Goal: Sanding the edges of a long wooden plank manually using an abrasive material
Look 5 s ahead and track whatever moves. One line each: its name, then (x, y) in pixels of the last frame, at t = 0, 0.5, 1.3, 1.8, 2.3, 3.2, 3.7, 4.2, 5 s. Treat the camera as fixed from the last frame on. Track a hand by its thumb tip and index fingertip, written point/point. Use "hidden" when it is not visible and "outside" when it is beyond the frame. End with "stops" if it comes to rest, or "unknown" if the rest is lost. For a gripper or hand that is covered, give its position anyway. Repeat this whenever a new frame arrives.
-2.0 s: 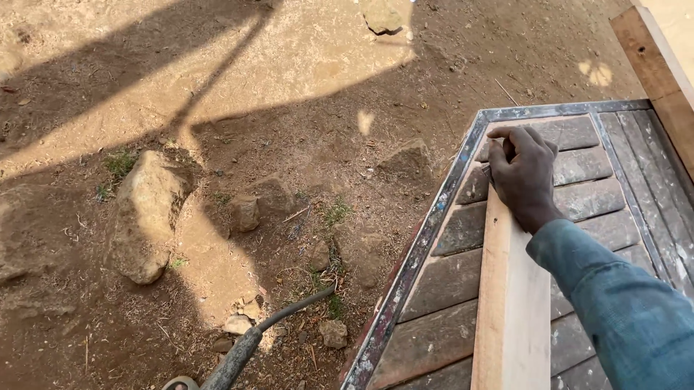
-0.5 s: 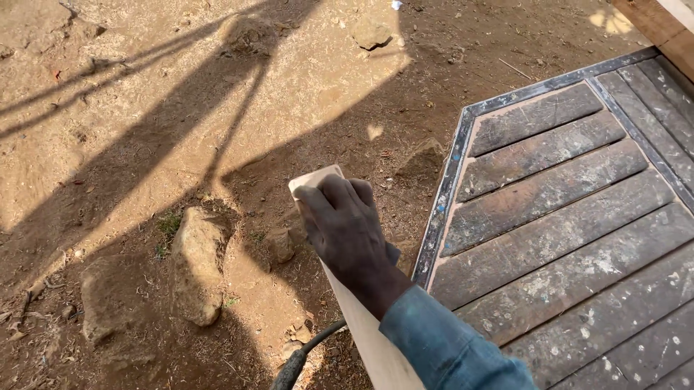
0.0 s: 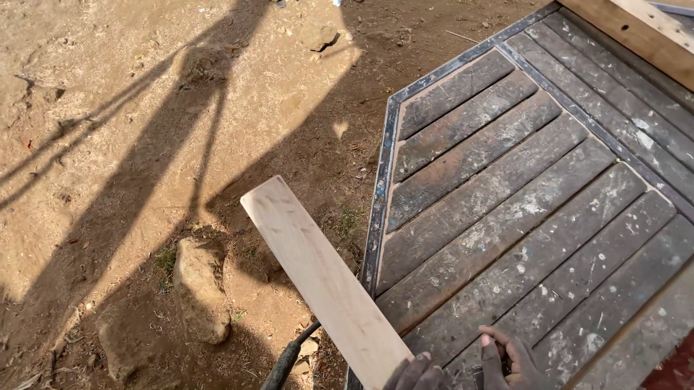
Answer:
long pale wooden plank: (327, 287) (355, 315) outside outside outside outside outside outside outside
left hand: (444, 378)/(439, 368) (421, 350)/(424, 333) (442, 345)/(421, 344) (441, 348)/(420, 345) (441, 343)/(417, 343) (434, 337)/(417, 345) (437, 339)/(424, 345) (434, 331)/(416, 339) (422, 326)/(418, 328)
right hand: (484, 338)/(481, 330) outside outside outside outside (457, 339)/(463, 321) (458, 340)/(459, 323) outside (426, 320)/(432, 324)

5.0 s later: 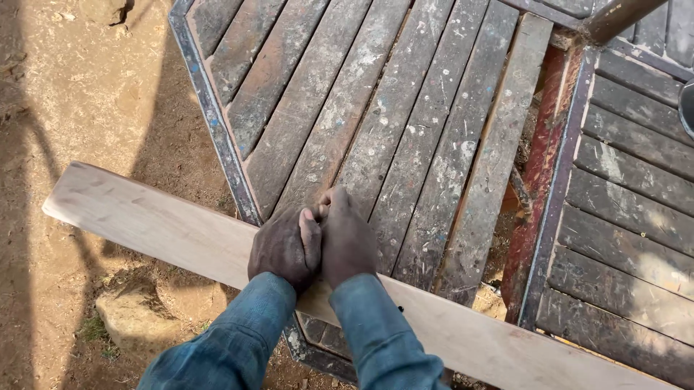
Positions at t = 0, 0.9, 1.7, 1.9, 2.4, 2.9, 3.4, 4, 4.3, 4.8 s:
long pale wooden plank: (396, 312) (387, 309) (415, 321) (411, 318) (425, 323) (409, 320) (455, 338) (398, 317) (413, 319) (450, 334)
dark piece of sandpaper: hidden (536, 357) hidden hidden hidden (443, 327) hidden hidden hidden (593, 359)
left hand: (309, 216)/(315, 223) (328, 213)/(315, 232) (395, 253)/(369, 260) (392, 249)/(369, 257) (389, 248)/(374, 258) (388, 249)/(369, 260) (382, 245)/(362, 260) (379, 240)/(364, 254) (384, 242)/(371, 256) (385, 243)/(364, 263)
right hand: (312, 209)/(322, 210) (554, 284)/(556, 277) (508, 262)/(502, 253) (548, 269)/(541, 271) (591, 318)/(581, 319) (453, 297)/(462, 288) (402, 303)/(405, 301) (457, 303)/(465, 292) (632, 357)/(635, 350) (633, 332)/(633, 325)

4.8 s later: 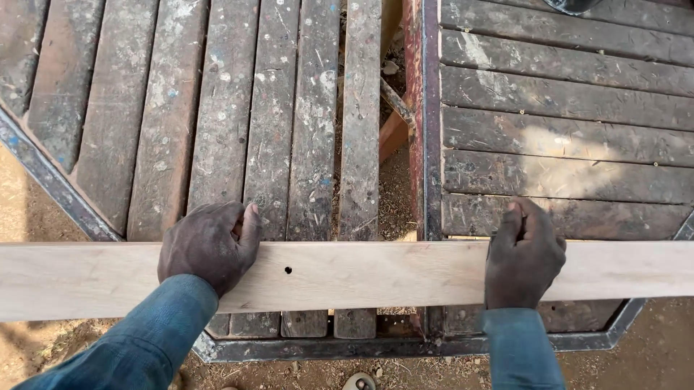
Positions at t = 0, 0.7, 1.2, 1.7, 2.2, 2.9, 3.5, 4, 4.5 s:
long pale wooden plank: (352, 275) (352, 276) (366, 276) (355, 274) (350, 275) (417, 270) (376, 273) (396, 275) (390, 275)
dark piece of sandpaper: (490, 247) (469, 271) (451, 291) (478, 285) (386, 290) (436, 270) (474, 254) (510, 250) (503, 249)
left hand: (253, 209)/(241, 237) (255, 210)/(239, 232) (253, 209)/(240, 235) (258, 206)/(243, 230) (253, 207)/(238, 232) (318, 211)/(301, 228) (306, 208)/(298, 232) stops
right hand: (515, 208)/(515, 202) (441, 217)/(442, 248) (477, 199)/(458, 223) (483, 201)/(489, 227) (369, 207)/(381, 223) (331, 207)/(349, 230) (482, 166)/(477, 199) (497, 176)/(505, 194) (487, 175)/(493, 183)

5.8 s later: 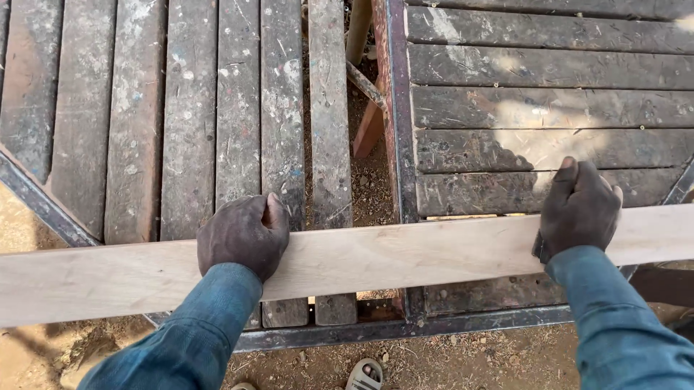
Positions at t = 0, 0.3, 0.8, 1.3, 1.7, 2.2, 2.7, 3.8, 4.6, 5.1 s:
long pale wooden plank: (363, 259) (354, 260) (362, 258) (368, 259) (362, 260) (375, 259) (400, 256) (420, 255) (410, 255) (437, 250)
dark piece of sandpaper: (541, 247) (530, 251) (509, 258) (520, 268) (528, 272) (540, 277) (551, 283) (587, 267) (568, 275) (561, 271)
left hand: (275, 199)/(269, 226) (274, 199)/(266, 225) (272, 199)/(271, 225) (270, 198)/(268, 225) (270, 197)/(261, 232) (273, 198)/(266, 231) (271, 199)/(266, 228) (270, 196)/(258, 230) (278, 198)/(268, 228) (371, 179)/(358, 212)
right hand: (565, 161)/(570, 188) (412, 183)/(420, 201) (541, 172)/(529, 198) (545, 187)/(541, 213) (378, 244)/(384, 253) (470, 253)/(456, 251) (613, 231)/(579, 232) (613, 185)/(605, 202) (596, 193)/(589, 206) (586, 187)/(584, 201)

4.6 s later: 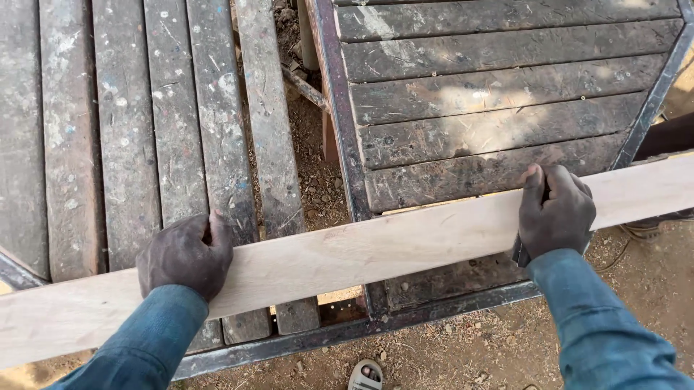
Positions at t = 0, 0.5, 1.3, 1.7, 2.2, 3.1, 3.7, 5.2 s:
long pale wooden plank: (363, 252) (386, 244) (418, 239) (412, 238) (403, 241) (419, 243) (446, 248) (427, 251)
dark piece of sandpaper: (520, 252) (514, 250) (525, 255) (523, 256) (509, 239) (553, 253) (562, 245) (610, 316)
left hand: (219, 213)/(215, 244) (307, 183)/(305, 217) (308, 183)/(307, 213) (307, 182)/(305, 210) (308, 186)/(304, 207) (316, 175)/(309, 209) (317, 172)/(311, 207) (385, 292)/(391, 214)
right hand: (535, 168)/(533, 182) (526, 164)/(527, 178) (536, 180)/(534, 189) (532, 177)/(529, 185) (521, 157)/(518, 168) (580, 177)/(574, 186) (580, 167)/(574, 183) (542, 278)/(560, 212)

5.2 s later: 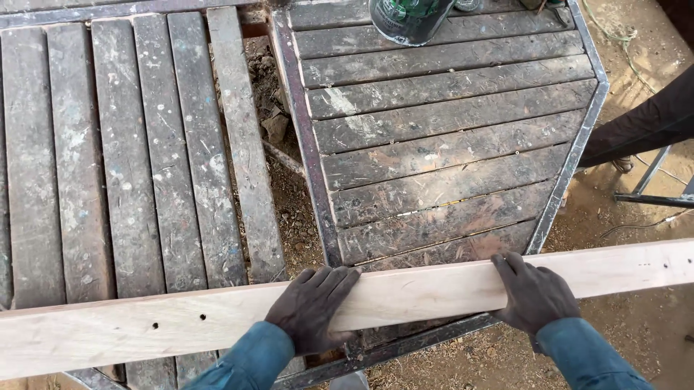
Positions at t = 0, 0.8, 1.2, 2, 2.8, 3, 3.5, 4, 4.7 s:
long pale wooden plank: (390, 297) (434, 243) (398, 248) (364, 266) (375, 255) (401, 239) (398, 243) (421, 220) (403, 233)
dark piece of sandpaper: (537, 342) hidden hidden (377, 265) (395, 234) (352, 252) (330, 268) (361, 244) (439, 207)
left hand: (354, 338)/(356, 273) (358, 328)/(340, 265) (319, 334)/(298, 277) (285, 267)/(282, 278) (285, 267)/(282, 273) (283, 268)/(280, 276) (285, 268)/(284, 272) (280, 263)/(277, 266) (283, 265)/(280, 267)
right hand: (487, 311)/(498, 255) (490, 234)/(465, 194) (455, 237)/(430, 195) (363, 205)/(377, 191) (384, 178)/(389, 179) (356, 196)/(347, 188) (315, 207)/(317, 211) (354, 194)/(346, 184) (449, 148)/(445, 161)

